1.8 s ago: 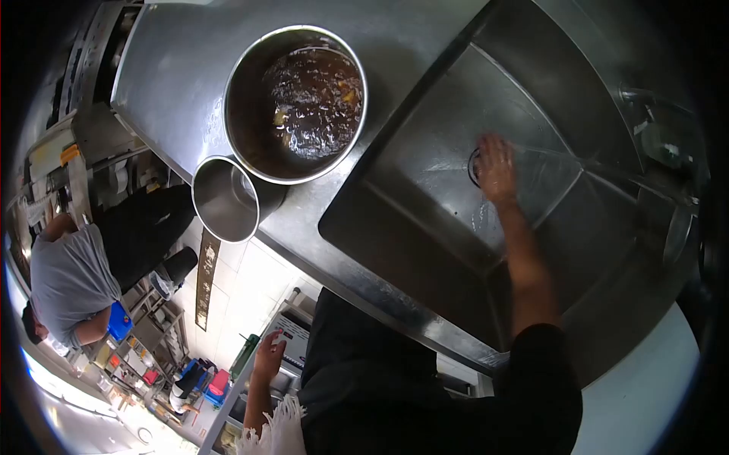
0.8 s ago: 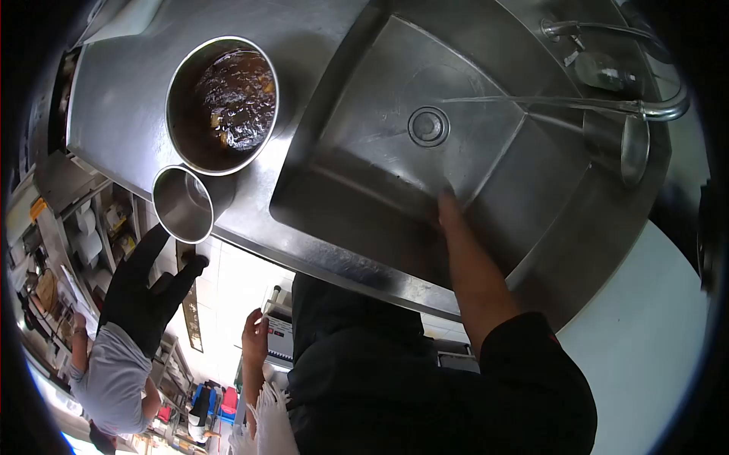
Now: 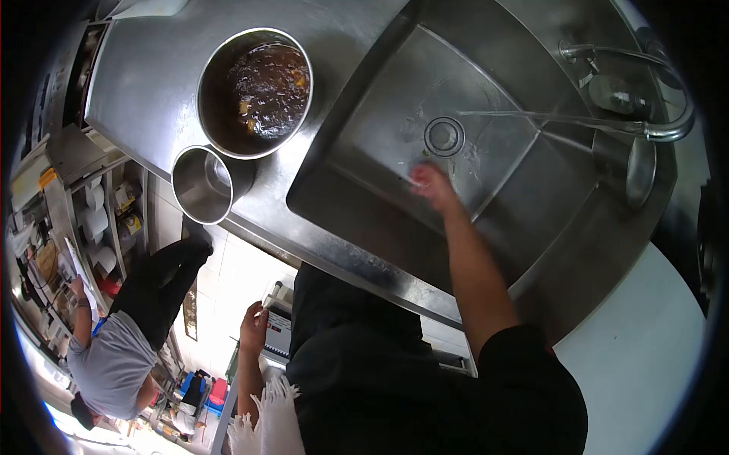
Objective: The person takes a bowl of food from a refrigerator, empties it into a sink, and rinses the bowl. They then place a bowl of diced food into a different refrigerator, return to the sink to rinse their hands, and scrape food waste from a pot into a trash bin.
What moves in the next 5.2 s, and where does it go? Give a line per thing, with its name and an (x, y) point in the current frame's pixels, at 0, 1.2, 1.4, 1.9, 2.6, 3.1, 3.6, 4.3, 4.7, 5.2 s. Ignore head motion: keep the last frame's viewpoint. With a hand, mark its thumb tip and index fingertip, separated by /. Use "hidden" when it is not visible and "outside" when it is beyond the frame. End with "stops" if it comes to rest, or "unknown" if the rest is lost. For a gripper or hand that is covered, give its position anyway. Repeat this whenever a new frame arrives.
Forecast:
right hand: (420, 167)/(416, 168) (448, 214)/(450, 216) (431, 173)/(424, 175) (439, 196)/(436, 198) (482, 110)/(506, 109) (471, 137)/(488, 127) (391, 80)/(410, 64) (439, 98)/(460, 87) (419, 187)/(420, 169) (465, 165)/(470, 165)

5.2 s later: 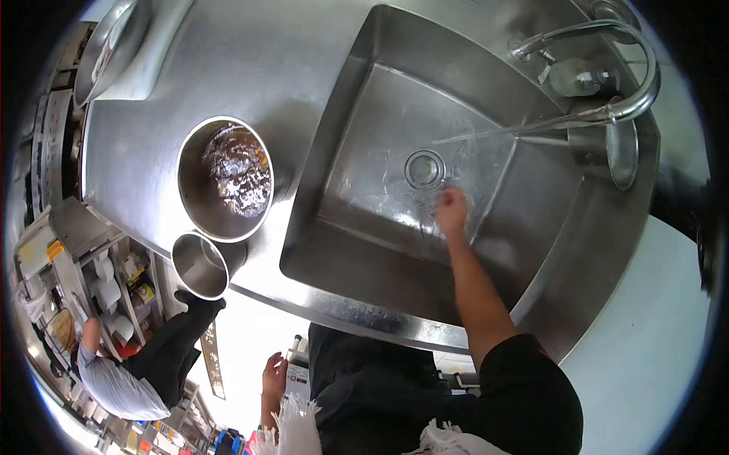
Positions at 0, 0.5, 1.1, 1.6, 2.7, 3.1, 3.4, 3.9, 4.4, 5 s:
right hand: (451, 193)/(455, 191) (485, 146)/(485, 142) (492, 128)/(497, 127) (475, 137)/(465, 139) (536, 77)/(535, 74) (501, 128)/(498, 129) (445, 162)/(448, 158) (422, 179)/(421, 174) (422, 181)/(421, 177) (433, 174)/(434, 164)

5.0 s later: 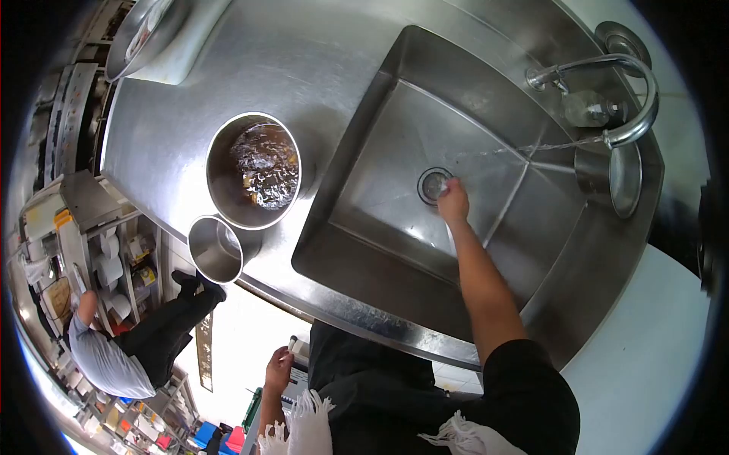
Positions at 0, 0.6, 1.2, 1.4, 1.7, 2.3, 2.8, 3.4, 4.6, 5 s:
left hand: (292, 355)/(286, 348) (290, 354)/(285, 347) (289, 356)/(284, 349) (289, 356)/(284, 348) (289, 357)/(285, 351) (285, 360)/(279, 353) (289, 359)/(284, 353) (281, 353)/(278, 345) (279, 363)/(281, 359) (272, 381)/(272, 376)
right hand: (445, 190)/(446, 181) (435, 196)/(433, 185) (432, 199)/(433, 191) (432, 199)/(433, 194) (456, 195)/(453, 190) (435, 193)/(434, 189) (434, 188)/(435, 189) (451, 199)/(452, 199) (186, 275)/(163, 258) (298, 297)/(288, 285)

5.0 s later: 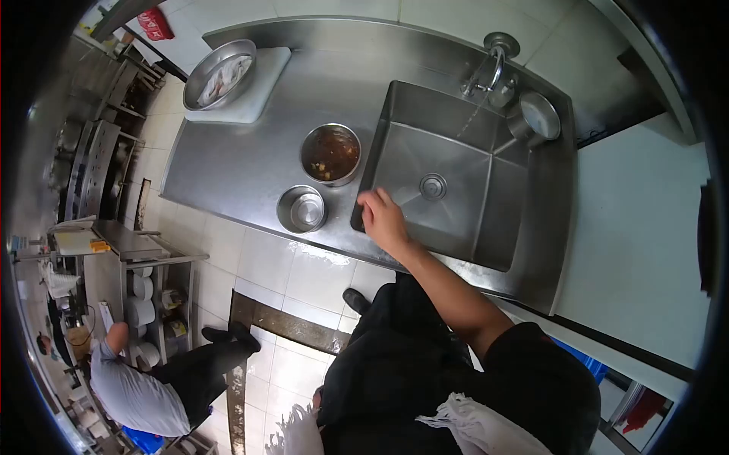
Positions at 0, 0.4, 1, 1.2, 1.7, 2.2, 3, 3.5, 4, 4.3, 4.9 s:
large steel pot: (331, 155) (331, 155) (329, 153) (335, 151) (245, 238) (217, 393) outside (200, 452) (196, 448) (193, 434) (187, 410)
left hand: (326, 384)/(324, 383) (314, 352)/(311, 349) (361, 382)/(358, 385) (355, 385)/(354, 386) (358, 412)/(366, 409) (237, 436)/(239, 424) outside outside outside/(199, 451) (188, 440)/(196, 438) (203, 440)/(207, 440)
right hand: (369, 208)/(364, 195) (437, 207)/(435, 195) (340, 181)/(344, 166) (342, 177)/(351, 166) (253, 288)/(262, 276) (229, 404)/(223, 405) outside outside outside/(200, 452) (192, 439)/(194, 436) (183, 408)/(189, 413)

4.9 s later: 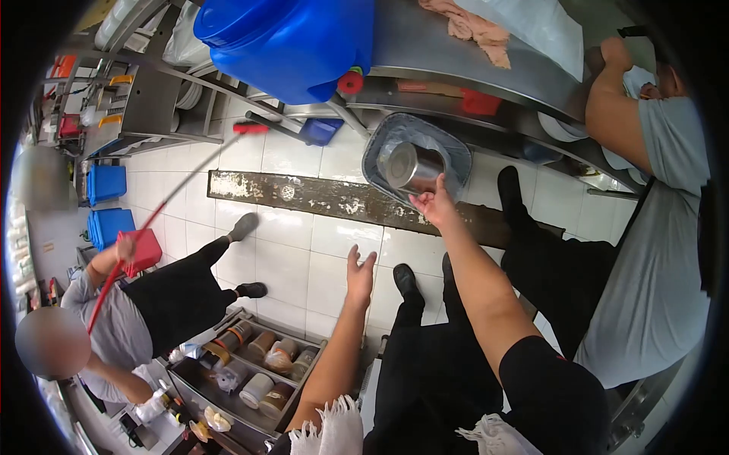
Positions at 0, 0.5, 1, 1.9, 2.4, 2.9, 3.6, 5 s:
large steel pot: (415, 168) (419, 154) (413, 150) (388, 180) (397, 183) (404, 186) (404, 163) (377, 144)
left hand: (374, 253)/(356, 243) (374, 258)/(355, 250) (388, 239)/(373, 227) (373, 186)/(344, 174) (382, 201)/(361, 179) (381, 192)/(365, 163) (388, 167)/(370, 139) (360, 153)/(343, 142)
right hand: (441, 174)/(421, 183) (449, 167)/(431, 174) (448, 161)/(428, 167) (403, 191)/(398, 185) (401, 169)/(396, 167) (389, 201)/(381, 197) (401, 167)/(402, 154) (393, 149)/(388, 136)

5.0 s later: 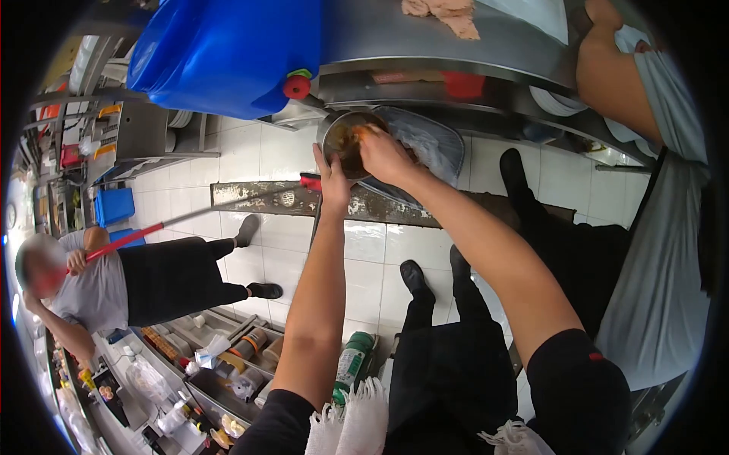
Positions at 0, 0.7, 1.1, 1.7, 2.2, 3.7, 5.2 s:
large steel pot: (353, 143) (371, 162) (369, 169) (381, 160) (381, 155) (354, 129) (336, 184)
left hand: (334, 155)/(318, 146) (340, 164)/(356, 161) (337, 161)/(340, 152) (350, 157)/(340, 139) (357, 154)/(340, 131) (339, 150)/(321, 114) (319, 200)/(318, 189)
right hand: (366, 146)/(360, 133) (352, 166)/(351, 160) (355, 200)/(357, 196) (365, 174)/(358, 167) (372, 165)/(368, 160) (394, 159)/(384, 146) (403, 131)/(395, 124)

